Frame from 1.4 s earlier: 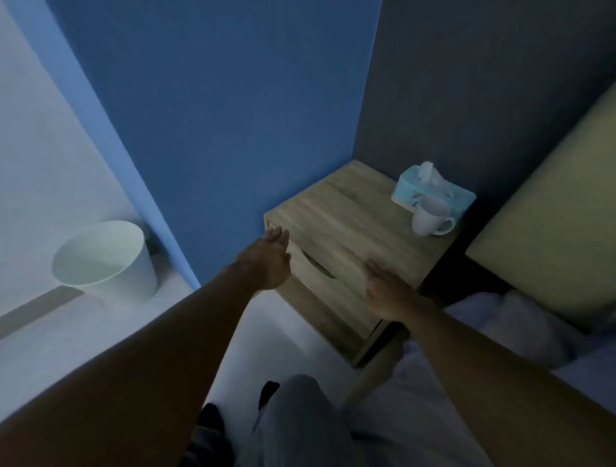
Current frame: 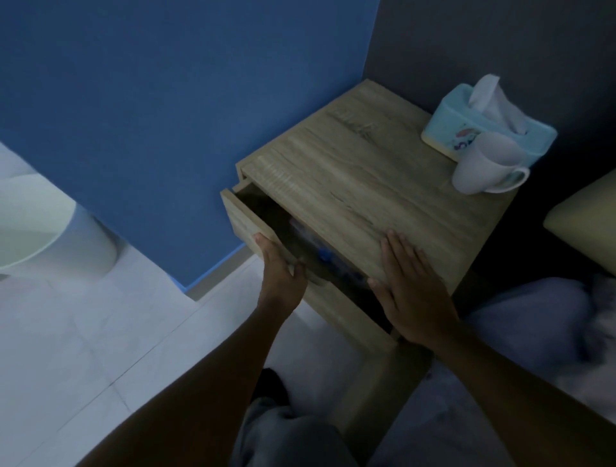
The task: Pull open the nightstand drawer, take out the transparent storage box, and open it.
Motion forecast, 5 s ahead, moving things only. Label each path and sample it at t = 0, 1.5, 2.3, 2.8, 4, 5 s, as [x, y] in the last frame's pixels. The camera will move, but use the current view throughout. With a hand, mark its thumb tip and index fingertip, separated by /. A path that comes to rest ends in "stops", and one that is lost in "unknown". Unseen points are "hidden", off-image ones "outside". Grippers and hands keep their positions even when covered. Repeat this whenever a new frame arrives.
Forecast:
wooden nightstand drawer: [306, 268] [292, 302] stops
clear storage box with blue handle: [327, 257] [295, 290] [287, 269] [315, 174] [307, 151] [313, 155]
round pink bottle cap: hidden [294, 272] [279, 239] [305, 147] hidden [309, 134]
left hand: [305, 262]/[262, 228] [266, 281]/[252, 247] [242, 227]/[217, 219] [256, 134]/[250, 142] [293, 162]/[289, 171] [261, 186]/[263, 132]
right hand: [373, 276]/[386, 239] [328, 301]/[358, 282] [338, 274]/[358, 265] [370, 160]/[390, 159] [328, 181]/[367, 129] [400, 83]/[405, 78]

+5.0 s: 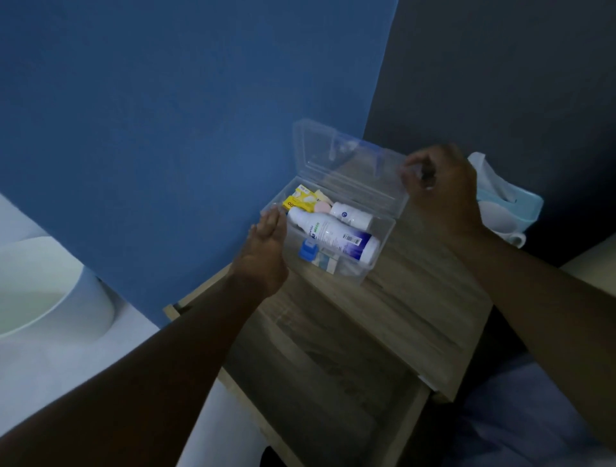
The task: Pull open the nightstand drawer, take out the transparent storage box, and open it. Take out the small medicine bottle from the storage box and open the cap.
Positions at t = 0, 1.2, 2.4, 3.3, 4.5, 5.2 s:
small clear medicine bottle: hidden hidden [413, 236] [516, 266] [454, 293] [412, 298]
round pink bottle cap: [322, 207] [320, 207] [450, 222] [580, 257] [514, 267] [447, 318]
left hand: [277, 254]/[280, 206] [274, 250]/[281, 204] [413, 218]/[430, 213] [504, 239]/[542, 252] [478, 297]/[444, 267] [422, 298]/[415, 286]
right hand: [405, 169]/[409, 163] [320, 197]/[327, 195] [443, 232]/[428, 190] [560, 264]/[522, 180] [504, 286]/[499, 256] [442, 322]/[444, 316]

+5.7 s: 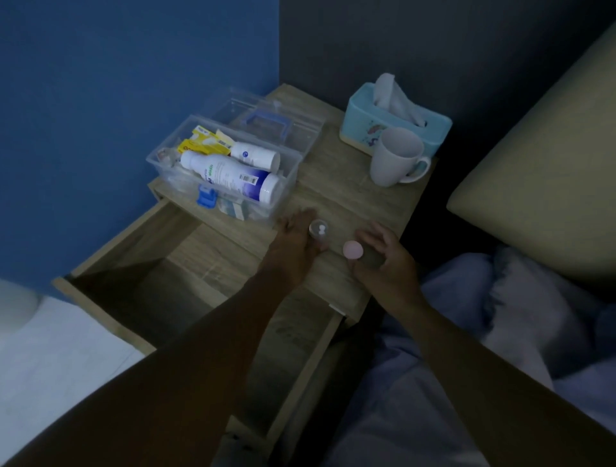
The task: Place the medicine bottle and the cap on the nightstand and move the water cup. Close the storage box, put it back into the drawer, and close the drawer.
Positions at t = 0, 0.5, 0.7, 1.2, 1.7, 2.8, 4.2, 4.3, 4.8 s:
white mug: [396, 157] [396, 157] [396, 157] [394, 154] [392, 159] [361, 202] [368, 202] stops
left hand: [327, 242]/[315, 210] [297, 274]/[294, 241] [290, 280]/[292, 242] [303, 277]/[293, 244] [306, 275]/[293, 243] [292, 272]/[295, 245] [170, 197]/[175, 161] [154, 189]/[160, 155] [172, 195]/[171, 125]
right hand: [350, 265]/[365, 224] [359, 265]/[367, 235] [364, 253]/[370, 225] [384, 163]/[422, 128] [378, 162]/[414, 122] [342, 221]/[366, 177] [279, 121]/[302, 108] [268, 142]/[292, 121] [235, 202]/[259, 151]

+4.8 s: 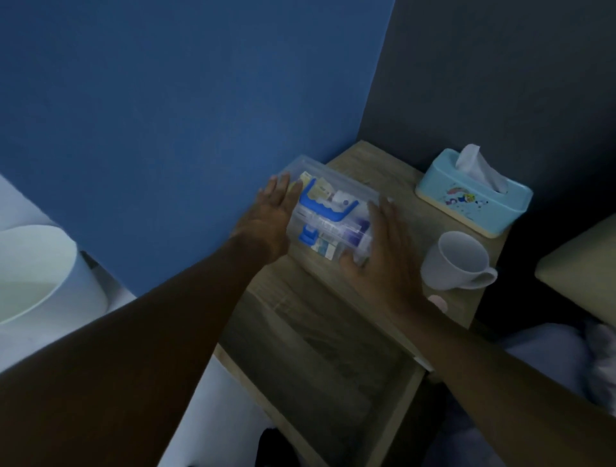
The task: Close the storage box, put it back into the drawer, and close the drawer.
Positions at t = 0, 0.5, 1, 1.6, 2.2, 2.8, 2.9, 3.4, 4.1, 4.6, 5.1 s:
wooden nightstand drawer: [308, 356] [308, 356] [308, 356] [308, 356] [308, 356] [308, 356] [308, 356] [308, 356] [308, 356] [308, 356] [291, 366]
clear storage box with blue handle: [327, 211] [329, 213] [328, 213] [329, 213] [331, 212] [331, 226] [331, 232] [311, 333] [304, 339] [307, 341] [301, 352]
left hand: [283, 233]/[295, 175] [298, 239]/[303, 182] [309, 242]/[312, 188] [315, 237]/[314, 188] [291, 185]/[273, 168] [279, 193]/[275, 194] [276, 198]/[270, 195] [269, 286]/[250, 277] [271, 304]/[264, 299] [263, 314]/[267, 297] [240, 369]/[200, 322]
right hand: [343, 247]/[370, 205] [354, 249]/[364, 216] [351, 245]/[362, 212] [352, 244]/[362, 211] [370, 204]/[389, 193] [378, 222]/[389, 225] [382, 233]/[394, 235] [364, 363]/[372, 355] [347, 361]/[354, 351] [361, 377]/[356, 351] [408, 371]/[400, 328]

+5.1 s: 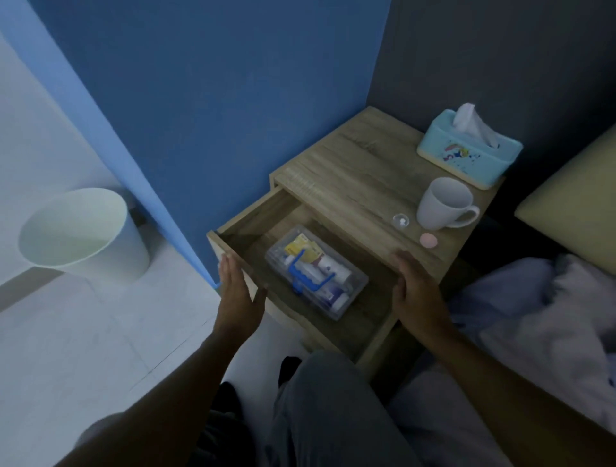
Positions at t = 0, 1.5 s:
wooden nightstand drawer: [308, 274] [333, 251]
left hand: [269, 282]/[238, 248] [333, 235]/[302, 221]

